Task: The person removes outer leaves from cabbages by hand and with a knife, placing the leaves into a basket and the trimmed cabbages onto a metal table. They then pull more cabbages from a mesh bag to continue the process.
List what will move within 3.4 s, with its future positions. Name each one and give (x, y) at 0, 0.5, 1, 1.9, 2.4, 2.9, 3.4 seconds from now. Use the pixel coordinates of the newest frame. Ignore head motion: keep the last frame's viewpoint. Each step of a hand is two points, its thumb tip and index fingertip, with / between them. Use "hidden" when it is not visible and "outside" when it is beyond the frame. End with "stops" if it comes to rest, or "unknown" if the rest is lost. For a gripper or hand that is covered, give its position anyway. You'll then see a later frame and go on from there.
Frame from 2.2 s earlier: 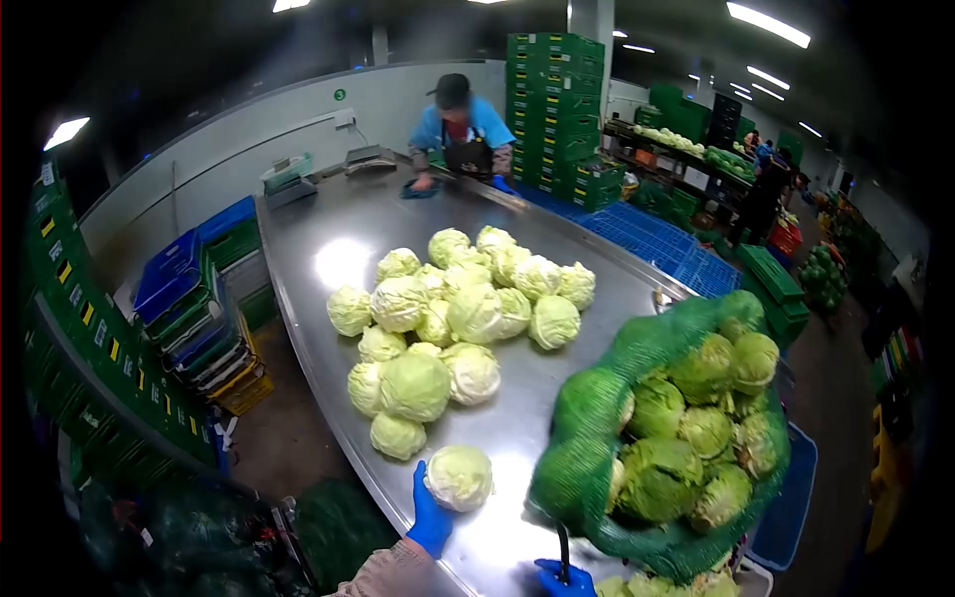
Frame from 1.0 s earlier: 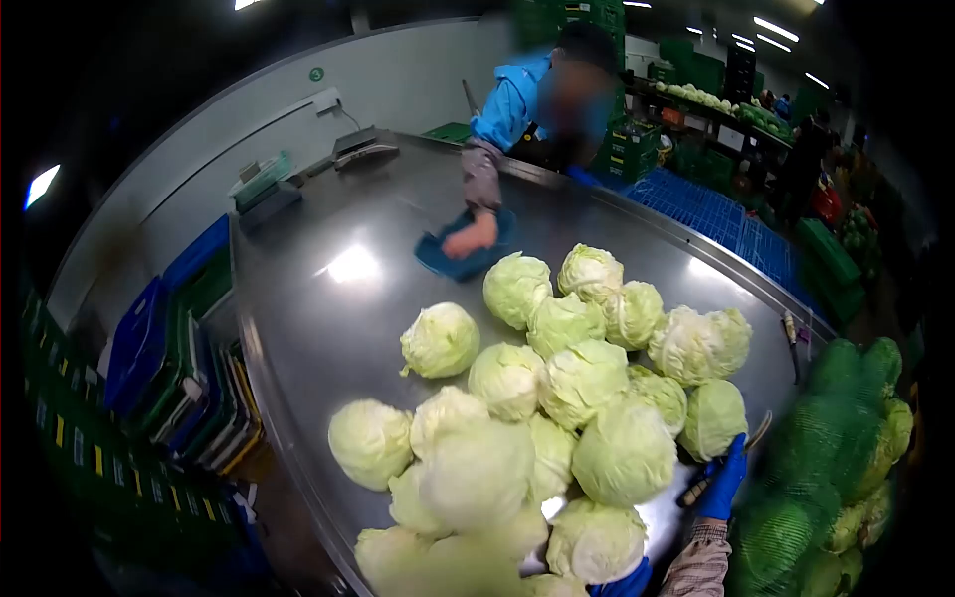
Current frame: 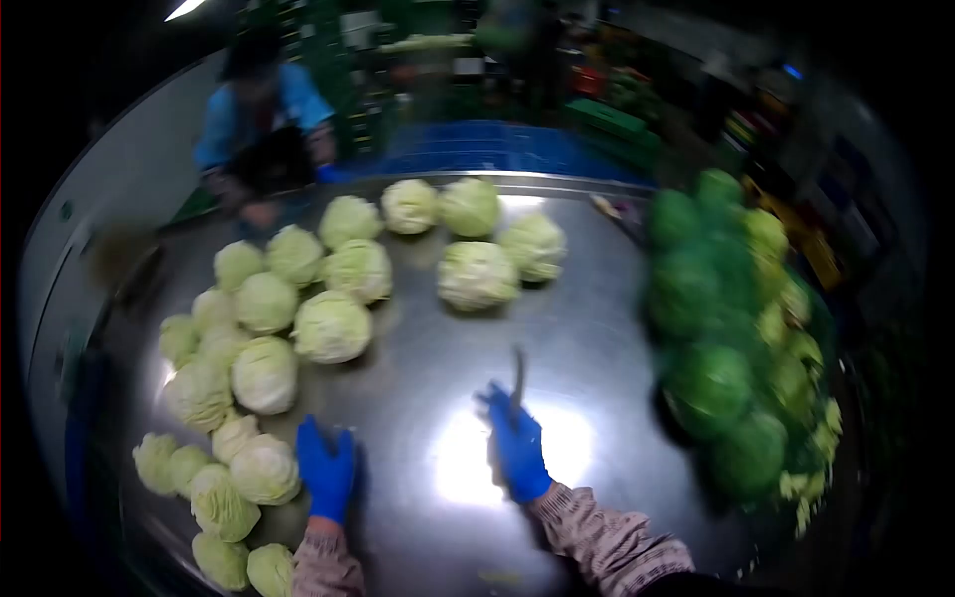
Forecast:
curved trimming knife: (518, 385) (752, 427) (833, 432) (827, 469) stops
pile of trimmed cabbages: (276, 336) (346, 320) stops
light green cabbage: (807, 361) (807, 361) (807, 361) (807, 361) (801, 462) (814, 477) (815, 469)
right hand: (494, 404)/(495, 385) (696, 565)/(692, 553) (829, 440)/(825, 449) (830, 482)/(819, 482) (843, 446)/(837, 430) (839, 482)/(843, 462) (836, 485)/(838, 480)

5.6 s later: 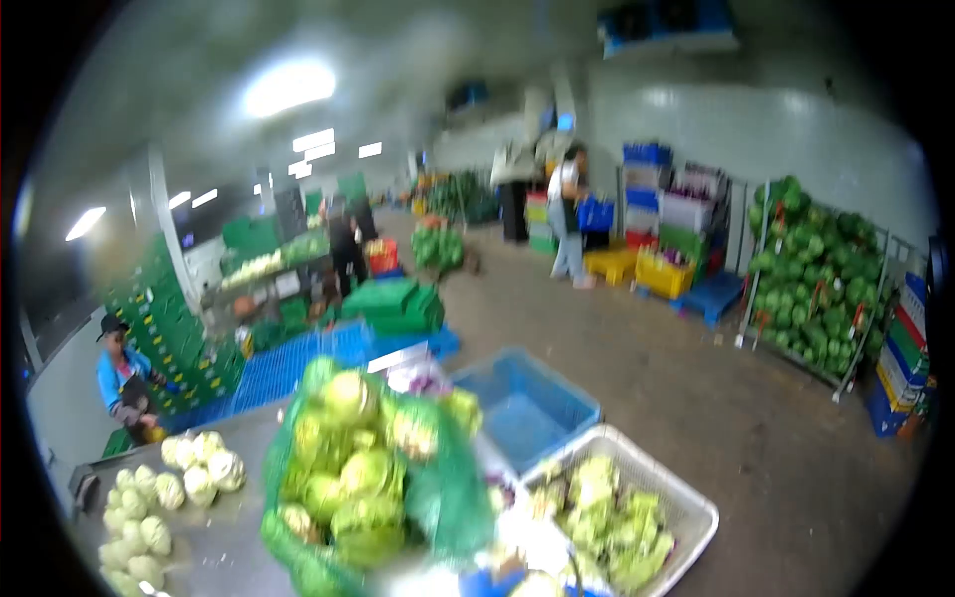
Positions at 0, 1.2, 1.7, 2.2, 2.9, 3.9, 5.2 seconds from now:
curved trimming knife: hidden (527, 528) hidden hidden (531, 570) (509, 587) (553, 554)
light green cabbage: (537, 585) outside (518, 596) outside (514, 583) outside (518, 590)
left hand: (509, 571)/(493, 566) outside outside/(486, 580) outside/(449, 596) (527, 594)/(479, 565) outside/(456, 579) outside/(481, 572)
right hand: outside/(562, 596) (535, 549)/(537, 547) (545, 592)/(545, 573) (528, 532)/(540, 515) (542, 585)/(544, 559) outside/(527, 568) (551, 572)/(551, 560)

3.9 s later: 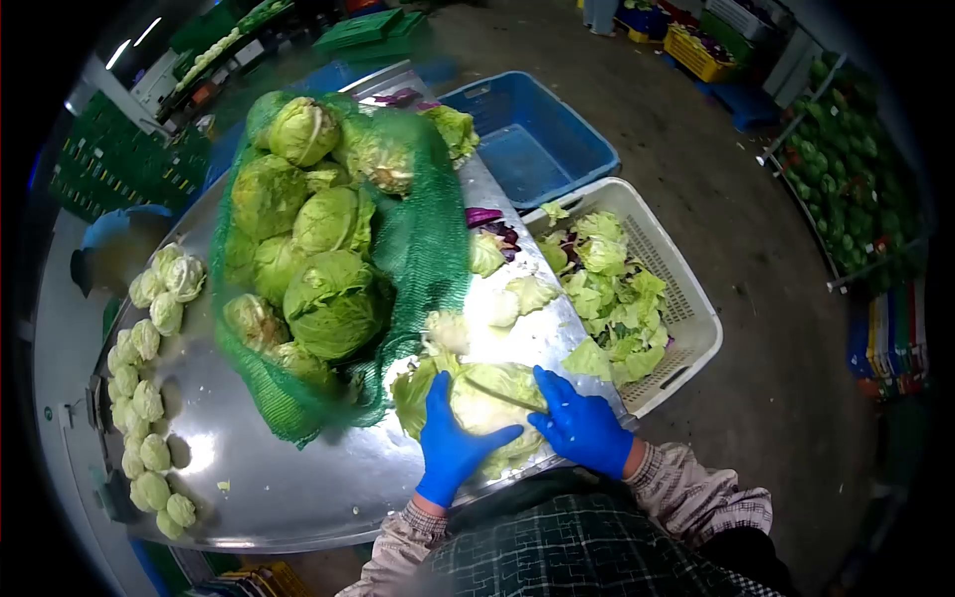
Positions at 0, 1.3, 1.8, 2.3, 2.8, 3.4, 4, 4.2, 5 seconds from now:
curved trimming knife: (510, 398) (566, 343) hidden hidden hidden (563, 361) (562, 281) (561, 254) (535, 264)
light green cabbage: (492, 410) (521, 396) (477, 399) (505, 396) (482, 414) (505, 404) (484, 387) stops
left hand: (515, 428)/(440, 379) (519, 423)/(473, 368) (483, 423)/(424, 367) (540, 431)/(471, 373) (497, 449)/(425, 404) (525, 439)/(456, 401) (482, 383)/(430, 362) (461, 370)/(430, 362) (474, 386)/(434, 363)
right hand: (534, 418)/(536, 370) (561, 371)/(561, 350) (514, 375)/(522, 336) (535, 397)/(550, 363) (490, 322)/(505, 297) (549, 386)/(554, 376) (523, 351)/(522, 332) (530, 329)/(549, 302) (529, 298)/(537, 282)

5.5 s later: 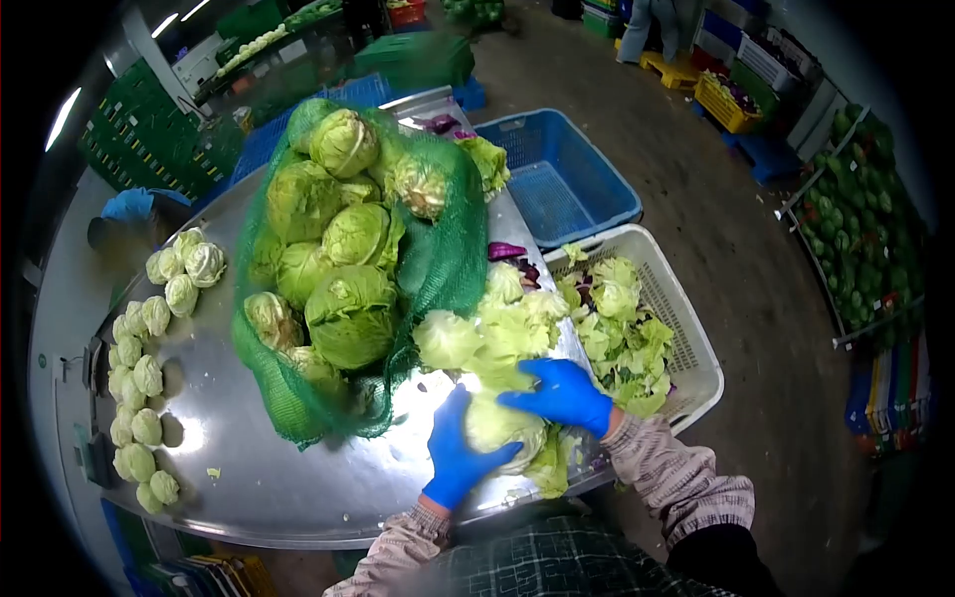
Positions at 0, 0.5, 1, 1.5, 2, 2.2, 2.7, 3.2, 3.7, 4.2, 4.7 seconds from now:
light green cabbage: (503, 427) (517, 421) (490, 430) (527, 423) (534, 431) (523, 434) (512, 408) (490, 387) (532, 387) (545, 389) (521, 383)
left hand: (515, 447)/(466, 395) (527, 462)/(482, 402) (505, 461)/(448, 416) (546, 457)/(495, 406) (547, 469)/(489, 409) (537, 463)/(470, 423) (527, 440)/(486, 383) (508, 422)/(446, 374) (543, 427)/(484, 363) (561, 429)/(506, 370) (543, 422)/(476, 366)
right hand: (509, 400)/(523, 371) (522, 414)/(528, 394) (531, 406)/(531, 378) (531, 404)/(535, 386) (557, 384)/(567, 384) (555, 397)/(561, 396) (546, 384)/(562, 347) (562, 363)/(564, 355) (571, 385)/(580, 356) (573, 365)/(581, 354) (556, 392)/(572, 358)

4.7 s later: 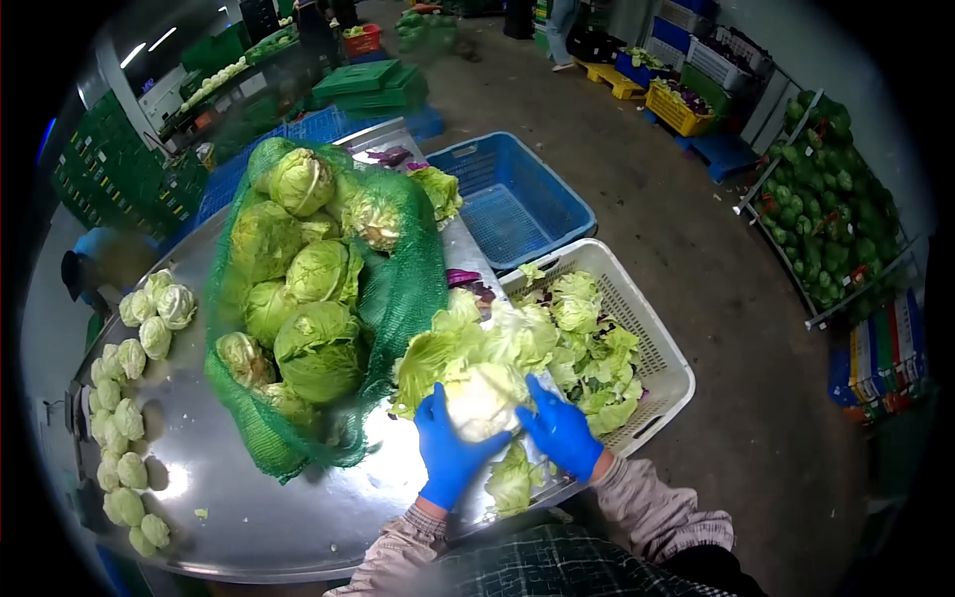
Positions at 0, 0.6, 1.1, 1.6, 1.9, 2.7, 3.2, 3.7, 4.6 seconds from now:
curved trimming knife: hidden hidden hidden hidden hidden (538, 365) hidden hidden (422, 362)
light green cabbage: (483, 401) (487, 400) (457, 428) (473, 431) (490, 441) (493, 425) (480, 440) (421, 452) (404, 494)
left hand: (509, 437)/(438, 390) (514, 434)/(443, 386) (457, 445)/(418, 419) (480, 461)/(429, 409) (492, 473)/(454, 405) (510, 459)/(458, 408) (491, 487)/(449, 424) (380, 459)/(395, 435) (370, 469)/(395, 439)
right hand: (518, 407)/(531, 374) (518, 390)/(532, 373) (501, 412)/(504, 403) (490, 410)/(507, 360) (523, 360)/(532, 351) (533, 402)/(530, 394) (529, 394)/(534, 373) (491, 430)/(496, 391) (428, 442)/(422, 386)

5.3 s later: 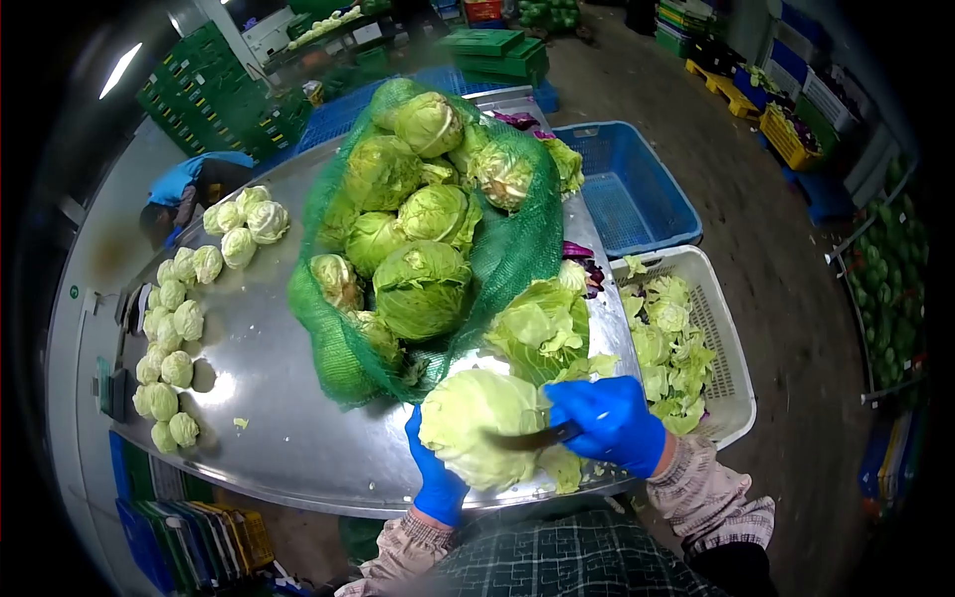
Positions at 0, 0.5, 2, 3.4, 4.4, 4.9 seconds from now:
curved trimming knife: (530, 439) (547, 423) (635, 348) (537, 316) (602, 398) (614, 408)
light green cabbage: (482, 427) (493, 431) (407, 397) (180, 390) stops
large leafy green cabbage: (421, 290) (421, 290) (421, 290) (421, 289) (515, 407) (550, 404)
left hand: (417, 412)/(445, 389) (432, 403)/(472, 386) (361, 409)/(397, 359) (358, 250)/(358, 241) (517, 440)/(456, 394) (556, 423)/(525, 358)
right hand: (559, 416)/(551, 390) (568, 415)/(553, 389) (551, 399)/(555, 368) (526, 347)/(524, 332) (580, 404)/(576, 417) (604, 404)/(594, 421)

